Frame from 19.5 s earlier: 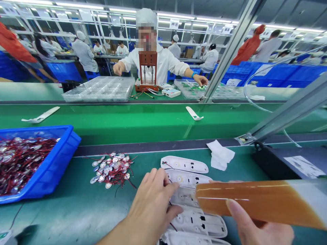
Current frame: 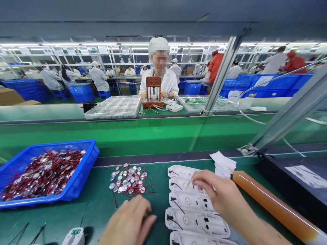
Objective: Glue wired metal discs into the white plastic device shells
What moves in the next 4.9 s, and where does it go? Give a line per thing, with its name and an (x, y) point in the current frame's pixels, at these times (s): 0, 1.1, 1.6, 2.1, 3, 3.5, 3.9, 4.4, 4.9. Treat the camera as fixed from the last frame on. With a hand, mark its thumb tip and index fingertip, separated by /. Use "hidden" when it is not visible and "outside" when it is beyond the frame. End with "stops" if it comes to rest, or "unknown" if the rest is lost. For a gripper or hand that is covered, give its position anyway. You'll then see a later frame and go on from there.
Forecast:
wired metal disc: (195, 184) (184, 171) (183, 172) stops
wired metal disc: hidden hidden hidden hidden hidden (159, 199) (174, 200) (189, 200) (188, 200)
right hand: (199, 182)/(193, 187) (188, 166)/(185, 173) (171, 194)/(167, 178) unknown

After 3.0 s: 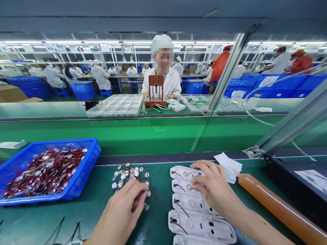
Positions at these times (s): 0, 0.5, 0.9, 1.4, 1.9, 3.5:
wired metal disc: hidden (163, 202) (178, 202) (193, 203) stops
left hand: (143, 194)/(149, 191) (160, 200)/(159, 205) unknown
right hand: (195, 180)/(193, 186) (182, 208)/(176, 187) (196, 214)/(196, 200) (201, 193)/(200, 203) (201, 196)/(194, 203) unknown

